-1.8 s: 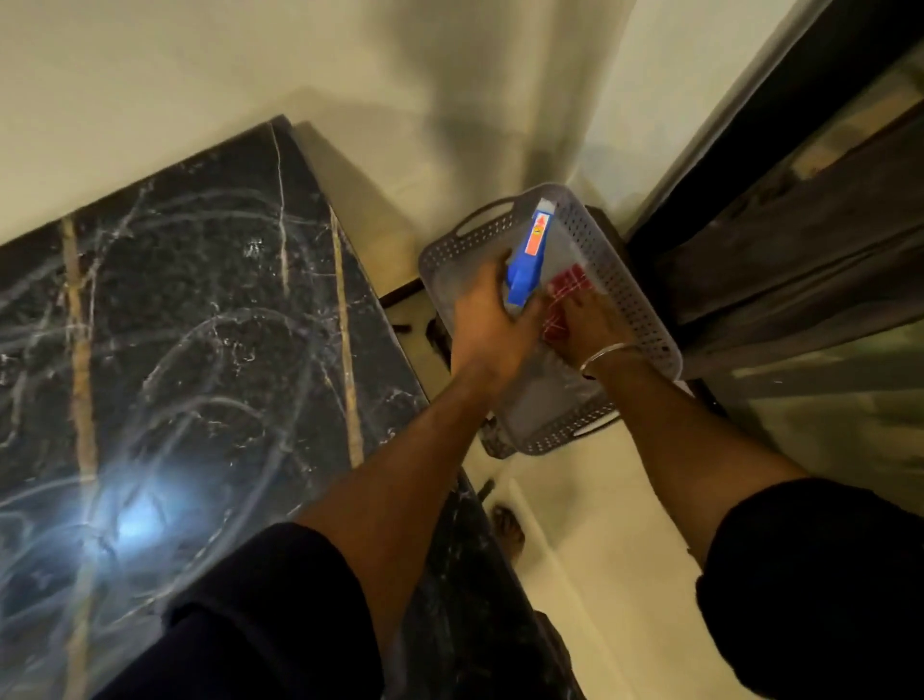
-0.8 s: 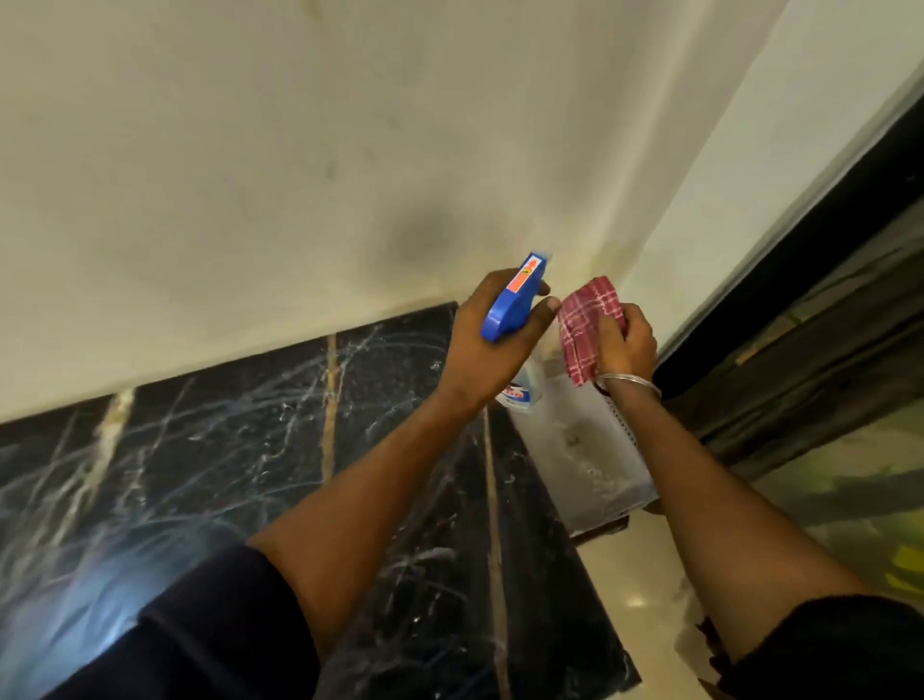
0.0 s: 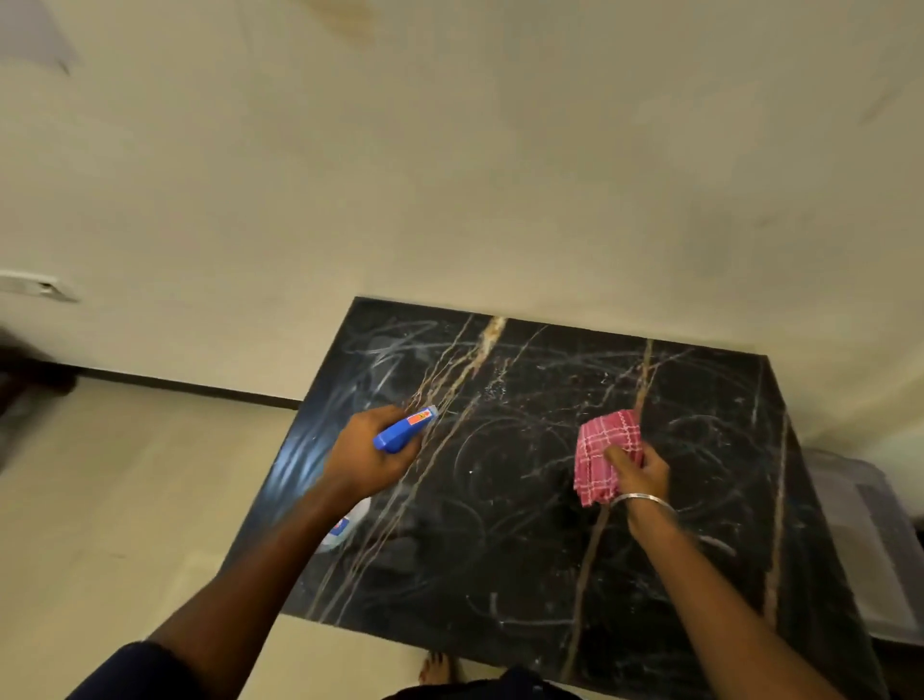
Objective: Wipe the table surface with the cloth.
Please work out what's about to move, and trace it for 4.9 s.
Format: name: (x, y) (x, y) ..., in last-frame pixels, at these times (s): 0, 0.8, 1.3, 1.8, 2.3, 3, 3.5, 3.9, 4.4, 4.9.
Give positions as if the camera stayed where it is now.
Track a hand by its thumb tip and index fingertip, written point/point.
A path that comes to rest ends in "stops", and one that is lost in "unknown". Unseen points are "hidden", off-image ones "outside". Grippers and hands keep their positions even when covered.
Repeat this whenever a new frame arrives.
clear spray cleaner bottle with blue nozzle: (351, 512) (274, 501) (262, 480) (260, 461) (263, 446) (279, 408) (278, 406) (259, 415) (253, 417) (240, 446)
red checked cloth: (605, 455) (558, 443) (467, 363) (354, 384) (341, 344) (383, 322) (463, 323) (439, 332) (403, 337) (384, 355)
left hand: (423, 433)/(410, 441) (329, 396)/(319, 405) (304, 381)/(298, 391) (305, 370)/(296, 376) (304, 364)/(297, 369) (324, 332)/(317, 336) (329, 330)/(322, 333) (308, 344)/(300, 347) (304, 342)/(297, 347) (309, 371)/(300, 374)
right hand: (606, 451)/(612, 442) (554, 438)/(564, 432) (465, 378)/(470, 356) (360, 411)/(349, 399) (334, 367)/(334, 342) (364, 339)/(377, 320) (439, 334)/(461, 322) (417, 348)/(439, 332) (386, 357)/(403, 336) (370, 375)/(383, 351)

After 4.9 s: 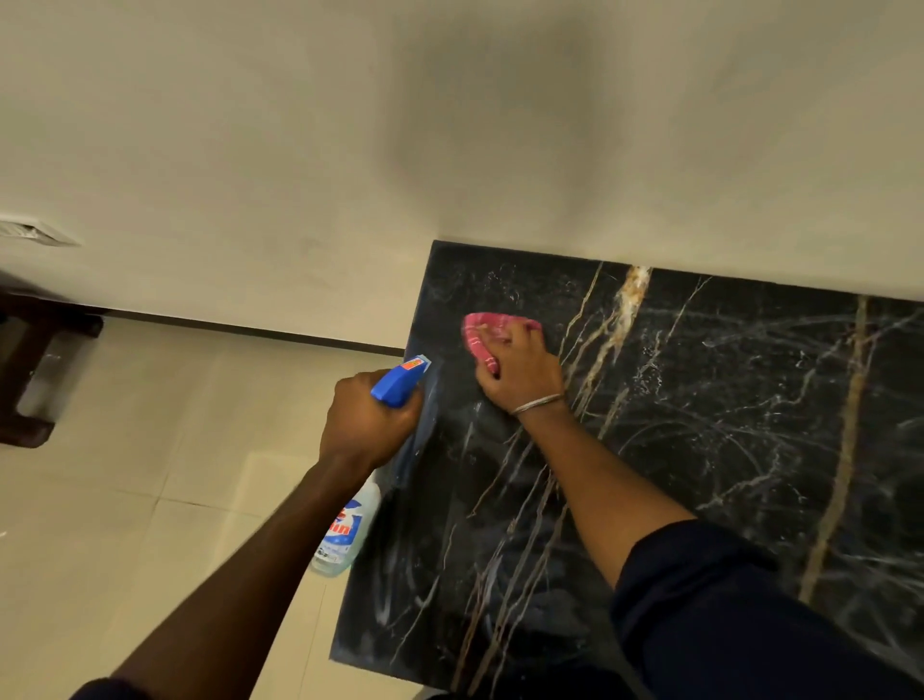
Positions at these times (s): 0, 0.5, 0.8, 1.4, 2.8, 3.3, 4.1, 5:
clear spray cleaner bottle with blue nozzle: (349, 520) (336, 584) (340, 592) (322, 576) (292, 639) outside outside outside
red checked cloth: (495, 336) (629, 325) (552, 352) (454, 389) (444, 370) (444, 394) (442, 420) (381, 576)
left hand: (418, 390)/(408, 401) (424, 467)/(410, 464) (415, 462)/(405, 470) (401, 436)/(391, 447) (357, 476)/(345, 496) (362, 529)/(352, 546) (356, 668)/outside (325, 638)/(313, 668)
right hand: (478, 365)/(489, 327) (600, 347)/(626, 325) (520, 371)/(551, 344) (421, 422)/(448, 386) (441, 404)/(436, 367) (453, 428)/(436, 394) (455, 449)/(430, 422) (405, 625)/(378, 594)

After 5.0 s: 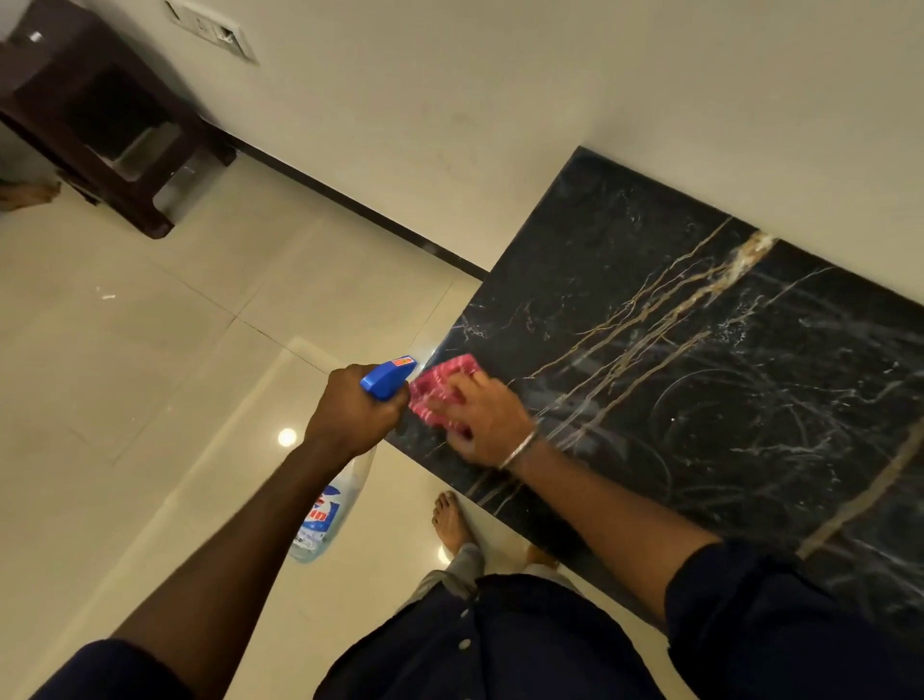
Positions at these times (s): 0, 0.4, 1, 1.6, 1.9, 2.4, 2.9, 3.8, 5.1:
clear spray cleaner bottle with blue nozzle: (329, 501) (324, 484) (347, 474) (372, 480) (373, 483) (380, 476) (398, 453) (462, 395) (525, 324)
red checked cloth: (442, 388) (494, 324) (507, 360) (501, 401) (517, 375) (526, 397) (566, 348) (580, 313) (607, 276)
left hand: (404, 390)/(394, 399) (407, 383)/(398, 386) (439, 384)/(431, 385) (466, 390)/(460, 391) (467, 392)/(462, 396) (480, 386)/(470, 385) (497, 367)/(489, 366) (544, 314)/(539, 315) (603, 253)/(601, 250)
right hand: (448, 431)/(434, 402) (493, 357)/(487, 323) (520, 400)/(501, 368) (521, 443)/(495, 413) (515, 417)/(503, 382) (522, 447)/(512, 410) (567, 385)/(551, 350) (609, 351)/(574, 325) (633, 314)/(601, 293)

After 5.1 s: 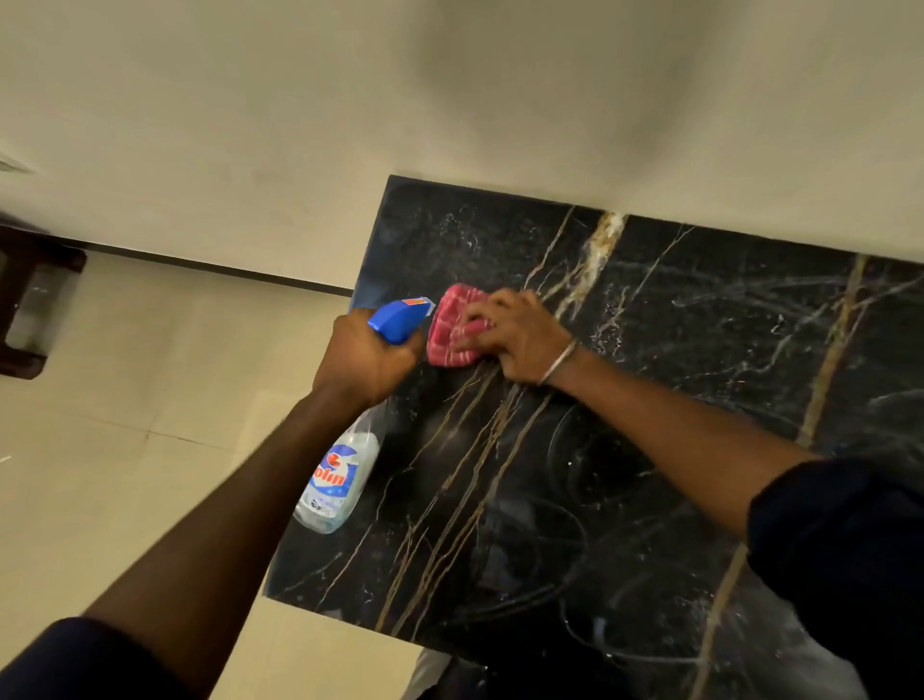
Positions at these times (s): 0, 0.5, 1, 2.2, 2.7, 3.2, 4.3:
clear spray cleaner bottle with blue nozzle: (342, 465) (347, 454) (371, 461) (375, 502) (366, 509) (360, 533) (369, 597)
red checked cloth: (458, 325) (476, 312) (610, 219) (552, 213) (529, 246) (534, 266) (565, 285)
left hand: (417, 334)/(405, 340) (418, 320)/(407, 322) (460, 339)/(444, 340) (458, 358)/(445, 361) (449, 362)/(432, 363) (440, 378)/(426, 377) (455, 445)/(436, 440)
right hand: (499, 356)/(457, 347) (502, 347)/(466, 328) (631, 256)/(605, 231) (570, 248)/(544, 222) (539, 280)/(516, 254) (551, 302)/(525, 276) (577, 323)/(557, 295)

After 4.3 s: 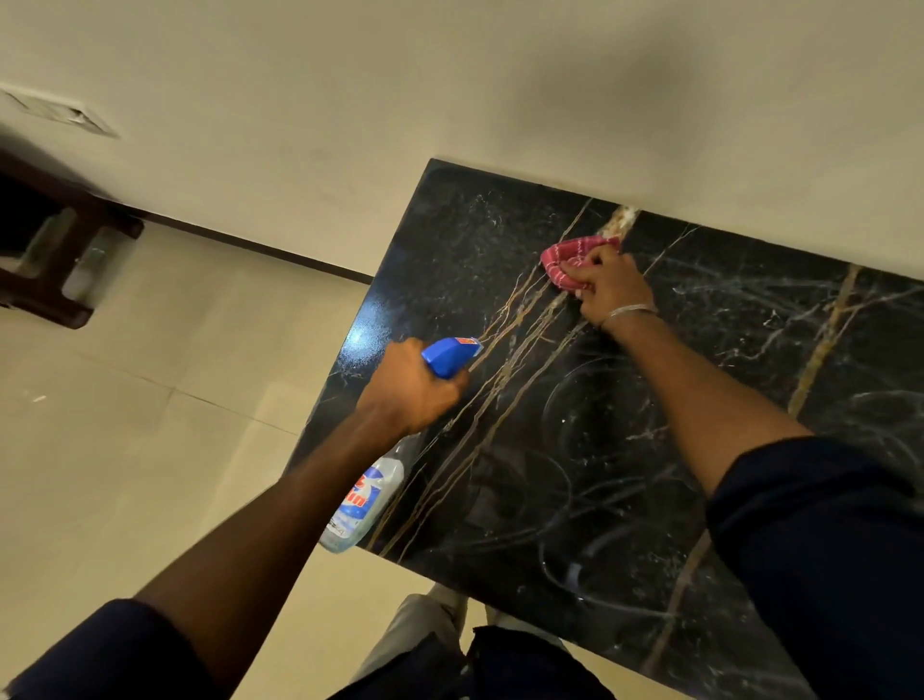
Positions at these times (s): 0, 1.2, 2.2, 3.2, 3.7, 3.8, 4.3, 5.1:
clear spray cleaner bottle with blue nozzle: (368, 491) (339, 552) (300, 602) (278, 618) (279, 635) (275, 642) (294, 653) (398, 565)
red checked cloth: (576, 261) (548, 317) (488, 393) (504, 413) (473, 462) (489, 440) (563, 439) (476, 558)
left hand: (461, 371)/(444, 367) (443, 445)/(425, 443) (405, 465)/(395, 469) (389, 477)/(376, 474) (392, 494)/(374, 490) (387, 498)/(370, 494) (408, 512)/(392, 510) (494, 435)/(479, 438)
right hand: (583, 297)/(568, 271) (560, 351)/(537, 322) (501, 432)/(478, 403) (510, 450)/(492, 417) (498, 502)/(468, 476) (503, 475)/(479, 443) (570, 478)/(547, 444) (528, 597)/(477, 584)

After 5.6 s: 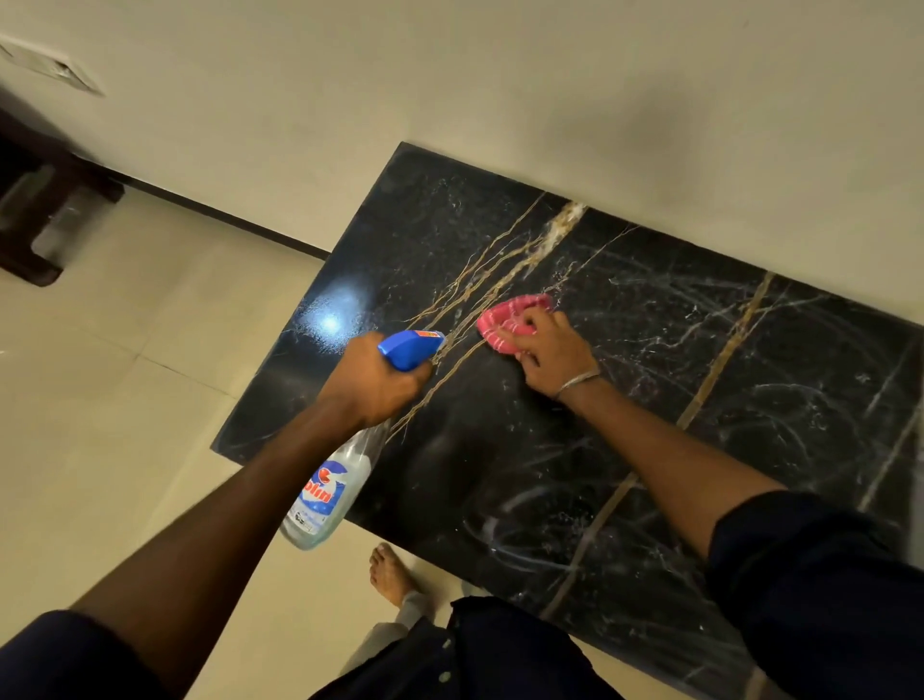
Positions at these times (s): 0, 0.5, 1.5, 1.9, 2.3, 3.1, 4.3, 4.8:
clear spray cleaner bottle with blue nozzle: (332, 483) (355, 458) (379, 413) (378, 406) (396, 392) (418, 374) (412, 388) (415, 393)
red checked cloth: (511, 322) (519, 270) (494, 328) (515, 257) (553, 200) (614, 218) (574, 210) (576, 237)
left hand: (423, 364)/(414, 368) (449, 342)/(432, 349) (456, 298)/(443, 302) (450, 287)/(436, 288) (472, 278)/(457, 279) (507, 276)/(493, 277) (492, 281)/(482, 281) (494, 280)/(481, 285)
right hand: (522, 354)/(499, 330) (526, 298)/(507, 275) (524, 355)/(492, 345) (524, 288)/(506, 263) (555, 230)/(544, 204) (614, 245)/(608, 221) (585, 242)/(568, 218) (597, 264)/(571, 243)

